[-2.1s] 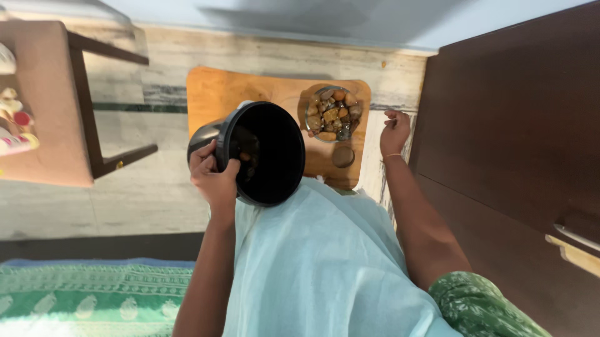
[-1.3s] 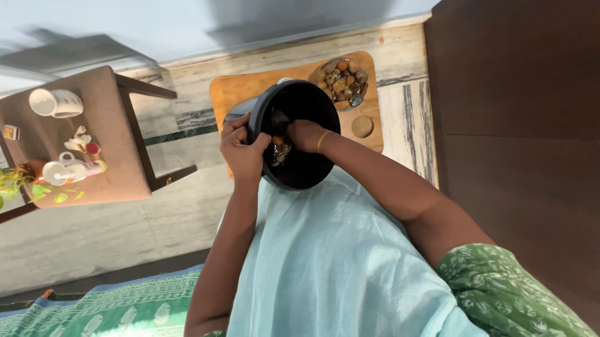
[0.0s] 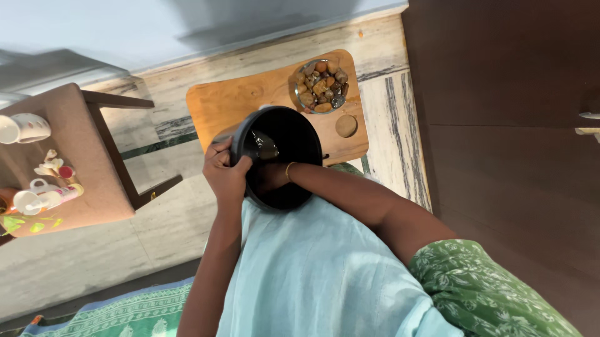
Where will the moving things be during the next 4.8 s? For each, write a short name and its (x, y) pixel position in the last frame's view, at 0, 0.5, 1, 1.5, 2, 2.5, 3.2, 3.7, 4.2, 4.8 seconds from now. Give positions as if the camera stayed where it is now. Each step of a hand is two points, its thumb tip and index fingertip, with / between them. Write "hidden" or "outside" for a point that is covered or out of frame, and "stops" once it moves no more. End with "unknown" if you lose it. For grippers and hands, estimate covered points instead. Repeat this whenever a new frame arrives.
black plastic bucket: (272, 157) (263, 141) (260, 137) (251, 120) (249, 112) (250, 110) (254, 110) (258, 111) (257, 112) (254, 115)
orange-brown pebble: hidden (274, 146) (281, 139) (331, 86) (333, 81) (347, 117) (347, 104) (358, 98) (330, 79) (309, 73)
left hand: (244, 157)/(235, 170) (235, 147)/(227, 159) (235, 142)/(225, 155) (231, 125)/(220, 139) (231, 122)/(224, 134) (230, 121)/(228, 129) (234, 120)/(231, 122) (237, 120)/(234, 125) (237, 123)/(233, 123) (235, 125)/(228, 136)
right hand: (261, 192)/(255, 186) (280, 138)/(270, 141) (285, 132)/(276, 134) (332, 74)/(332, 74) (328, 76)/(328, 76) (349, 105)/(348, 105) (349, 92)/(346, 94) (364, 80)/(358, 81) (332, 64)/(327, 63) (311, 55)/(308, 54)

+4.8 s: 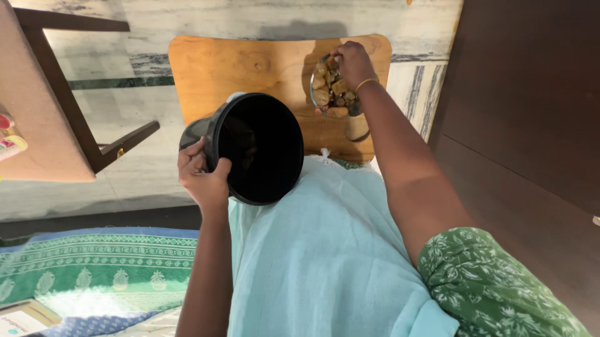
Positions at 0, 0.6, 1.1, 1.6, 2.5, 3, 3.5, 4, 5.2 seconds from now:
black plastic bucket: (248, 149) (247, 149) (245, 151) (239, 152) (267, 226) (257, 265) (251, 275) (253, 254) (281, 165)
orange-brown pebble: (332, 59) hidden hidden (322, 79) stops
small olive-brown pebble: hidden hidden hidden hidden hidden hidden hidden (271, 224) (381, 120)
left hand: (222, 160)/(212, 173) (221, 161)/(213, 171) (220, 163)/(210, 176) (215, 164)/(205, 179) (241, 227)/(225, 236) (232, 261)/(211, 268) (219, 270)/(202, 274) (229, 249)/(210, 256) (259, 176)/(248, 190)
right hand: (339, 54)/(335, 52) (325, 83)/(320, 83) (318, 84)/(314, 81) (347, 48)/(344, 40) (270, 188)/(273, 186) (251, 215)/(252, 202) (241, 220)/(240, 213) (264, 231)/(253, 232) (384, 118)/(383, 113)

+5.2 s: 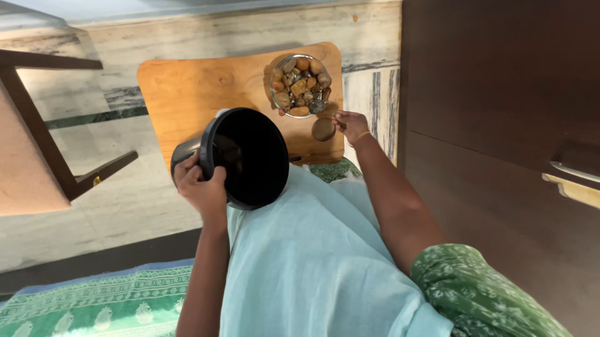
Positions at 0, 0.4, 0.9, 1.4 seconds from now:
small olive-brown pebble: (335, 118) (326, 106) (306, 99) (306, 99)
left hand: (217, 170)/(207, 184) (216, 171)/(207, 187) (210, 176)/(202, 191) (206, 178)/(199, 190)
right hand: (336, 115)/(335, 111) (322, 104)/(324, 106) (346, 90)/(344, 85) (337, 81)/(338, 77)

